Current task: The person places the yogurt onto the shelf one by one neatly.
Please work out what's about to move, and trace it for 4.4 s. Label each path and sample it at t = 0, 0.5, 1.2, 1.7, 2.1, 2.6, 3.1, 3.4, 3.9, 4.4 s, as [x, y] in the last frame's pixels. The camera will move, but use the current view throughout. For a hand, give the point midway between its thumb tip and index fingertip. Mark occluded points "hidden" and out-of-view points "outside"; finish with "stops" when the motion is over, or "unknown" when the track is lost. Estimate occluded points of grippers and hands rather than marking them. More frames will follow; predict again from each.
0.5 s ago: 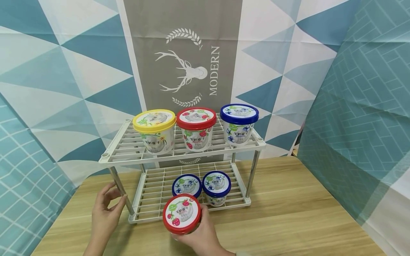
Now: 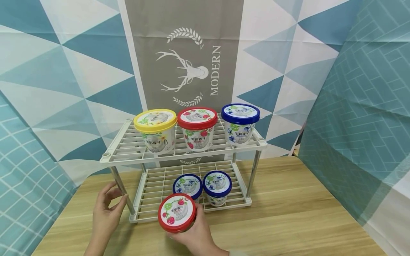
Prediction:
red-lidded strawberry yogurt cup: [177, 215] [172, 214] [164, 213] [160, 210] [158, 210] [156, 205] [154, 201] [156, 199] stops
right hand: [175, 219] [169, 219] [160, 218] [157, 214] [155, 212] [152, 209] [149, 205] [151, 203] [153, 205] [154, 203]

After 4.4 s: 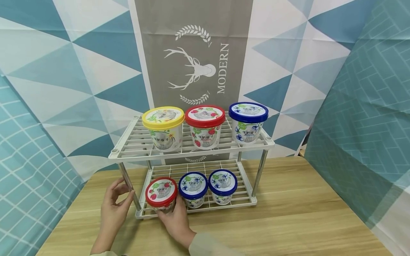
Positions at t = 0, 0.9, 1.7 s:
right hand: [160, 200] [163, 204] [195, 214]

